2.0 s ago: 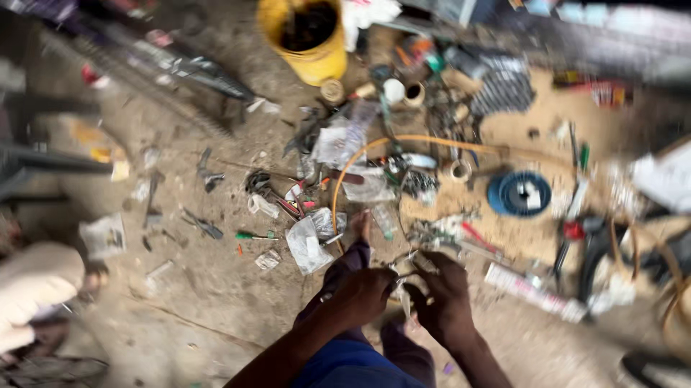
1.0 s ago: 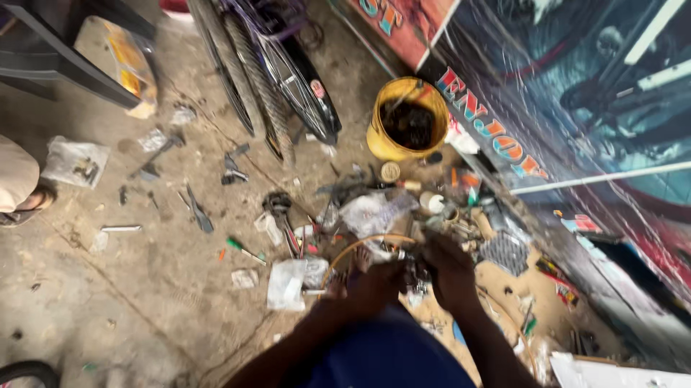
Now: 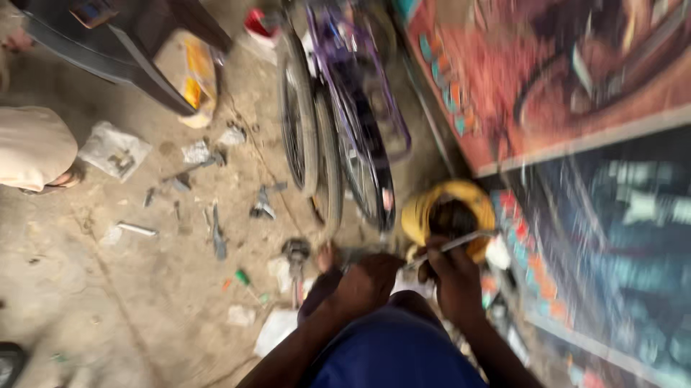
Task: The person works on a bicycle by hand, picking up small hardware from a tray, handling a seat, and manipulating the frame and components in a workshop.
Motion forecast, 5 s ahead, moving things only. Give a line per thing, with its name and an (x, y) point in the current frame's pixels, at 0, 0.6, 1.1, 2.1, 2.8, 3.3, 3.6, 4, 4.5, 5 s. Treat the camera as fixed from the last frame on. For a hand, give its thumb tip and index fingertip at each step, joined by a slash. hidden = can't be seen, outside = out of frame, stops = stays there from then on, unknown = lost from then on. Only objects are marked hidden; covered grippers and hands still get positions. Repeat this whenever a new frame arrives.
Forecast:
metal socket wrench: (451, 245) (455, 1) outside outside outside outside outside outside outside outside
purple bicycle with black saddle: (351, 86) (342, 19) (324, 12) (325, 44) (315, 49) (331, 55) (336, 70) (332, 64) (335, 25) hidden
left hand: (392, 266)/(400, 250) (405, 133)/(401, 124) (398, 125)/(394, 118) outside (356, 4)/outside (356, 19)/(340, 16) (357, 24)/(340, 22) (356, 29)/(338, 27) (356, 15)/(337, 10) unknown
right hand: (432, 243)/(425, 239) (448, 0)/outside outside outside outside outside outside outside outside outside

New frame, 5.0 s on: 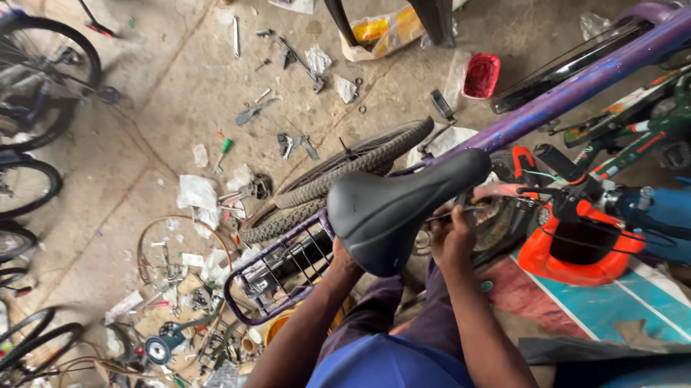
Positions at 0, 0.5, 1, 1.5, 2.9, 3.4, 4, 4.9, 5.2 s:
metal socket wrench: (453, 212) (451, 236) (466, 206) (460, 228) hidden hidden hidden hidden hidden
purple bicycle with black saddle: hidden hidden hidden hidden hidden (445, 183) (455, 188) (452, 173) (463, 181)
right hand: (456, 206)/(448, 207) (447, 232)/(439, 225) (445, 206)/(444, 203) (456, 222)/(453, 213) (449, 182)/(453, 170) (437, 184)/(439, 175) (406, 216)/(398, 198) (407, 212)/(391, 198) (416, 215)/(398, 201)

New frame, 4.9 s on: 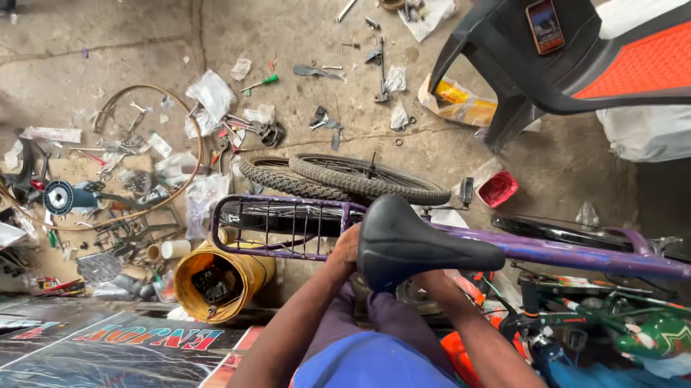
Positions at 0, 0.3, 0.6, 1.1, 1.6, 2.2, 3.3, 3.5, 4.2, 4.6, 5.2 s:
left hand: (378, 238)/(383, 231) (376, 247)/(382, 239) (377, 251)/(381, 241) (378, 243)/(380, 242) (383, 246)/(389, 241) (388, 244)/(398, 236) (372, 244)/(376, 236) (373, 243)/(376, 238) (370, 243)/(372, 240) (369, 243)/(371, 242) (368, 248)/(369, 249)
right hand: (407, 250)/(403, 231) (413, 256)/(408, 237) (398, 277)/(392, 258) (404, 264)/(406, 245) (417, 275)/(420, 269) (421, 271)/(423, 250) (402, 265)/(407, 247) (404, 267)/(406, 246) (398, 256)/(399, 241) (403, 269)/(405, 246) (414, 271)/(422, 253)

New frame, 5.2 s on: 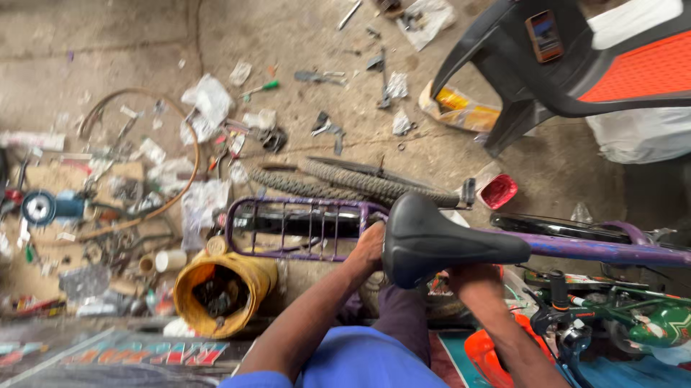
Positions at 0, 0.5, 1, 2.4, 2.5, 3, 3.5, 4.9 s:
purple bicycle with black saddle: (480, 244) (474, 247) (478, 245) (484, 244) (483, 245) (472, 241) (473, 247) (470, 252)
left hand: (397, 248)/(397, 248) (393, 253)/(390, 255) (400, 247)/(396, 247) (402, 247)/(399, 247) (400, 247)/(397, 248) (399, 252)/(397, 254) (398, 246)/(398, 245) (397, 243)/(400, 232)
right hand: (446, 269)/(452, 250) (421, 245)/(424, 230) (426, 261)/(420, 246) (469, 267)/(471, 248) (461, 271)/(465, 246) (414, 259)/(413, 236) (419, 276)/(409, 255) (430, 257)/(426, 250)

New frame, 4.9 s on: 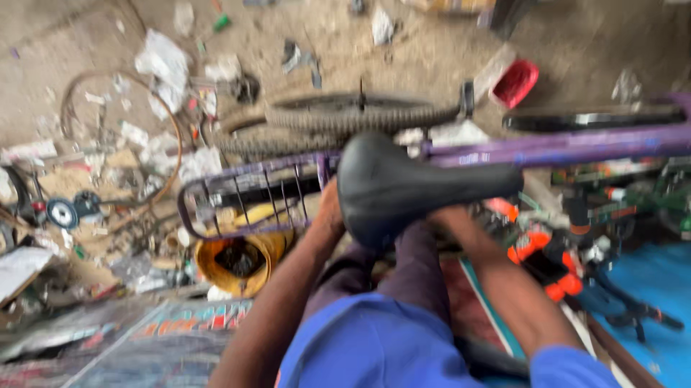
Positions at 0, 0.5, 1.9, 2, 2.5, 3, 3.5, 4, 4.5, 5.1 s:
metal socket wrench: hidden (439, 213) hidden hidden (454, 212) hidden hidden hidden (451, 218) hidden
left hand: (372, 188)/(373, 175) (373, 192)/(380, 179) (373, 191)/(377, 175) (371, 192)/(377, 180) (375, 190)/(377, 184) (375, 197)/(378, 191) (373, 202)/(377, 186) (374, 195)/(377, 188) (376, 190)/(383, 179) (377, 193)/(380, 193)
right hand: (420, 191)/(415, 183) (450, 219)/(453, 217) (416, 193)/(415, 184) (423, 206)/(422, 197) (464, 230)/(468, 229) (458, 219)/(458, 198) (441, 191)/(436, 175) (438, 195)/(425, 175) (463, 226)/(466, 230) (468, 212)/(469, 191)

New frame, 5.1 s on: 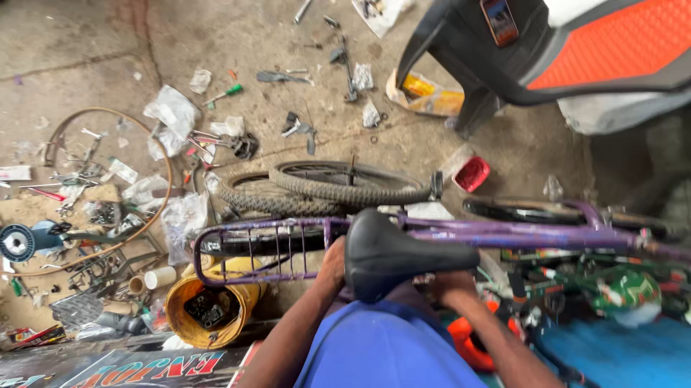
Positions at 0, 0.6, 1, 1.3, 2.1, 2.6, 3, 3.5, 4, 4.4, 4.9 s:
metal socket wrench: hidden hidden hidden (411, 277) (424, 273) hidden hidden hidden (426, 276) hidden hidden
left hand: (364, 254)/(366, 254) (356, 263)/(359, 256) (365, 252)/(369, 243) (366, 253)/(374, 239) (367, 255)/(368, 253) (365, 254)/(368, 251) (359, 261)/(361, 257) (363, 253)/(366, 246) (367, 253)/(368, 253) stops
right hand: (435, 277)/(436, 260) (407, 255)/(405, 242) (400, 259)/(395, 244) (423, 287)/(408, 270) (416, 285)/(436, 267) (431, 271)/(432, 253) (403, 259)/(401, 251) (402, 260)/(394, 249) (423, 285)/(433, 269) (423, 275)/(431, 254) (414, 257)/(415, 242)

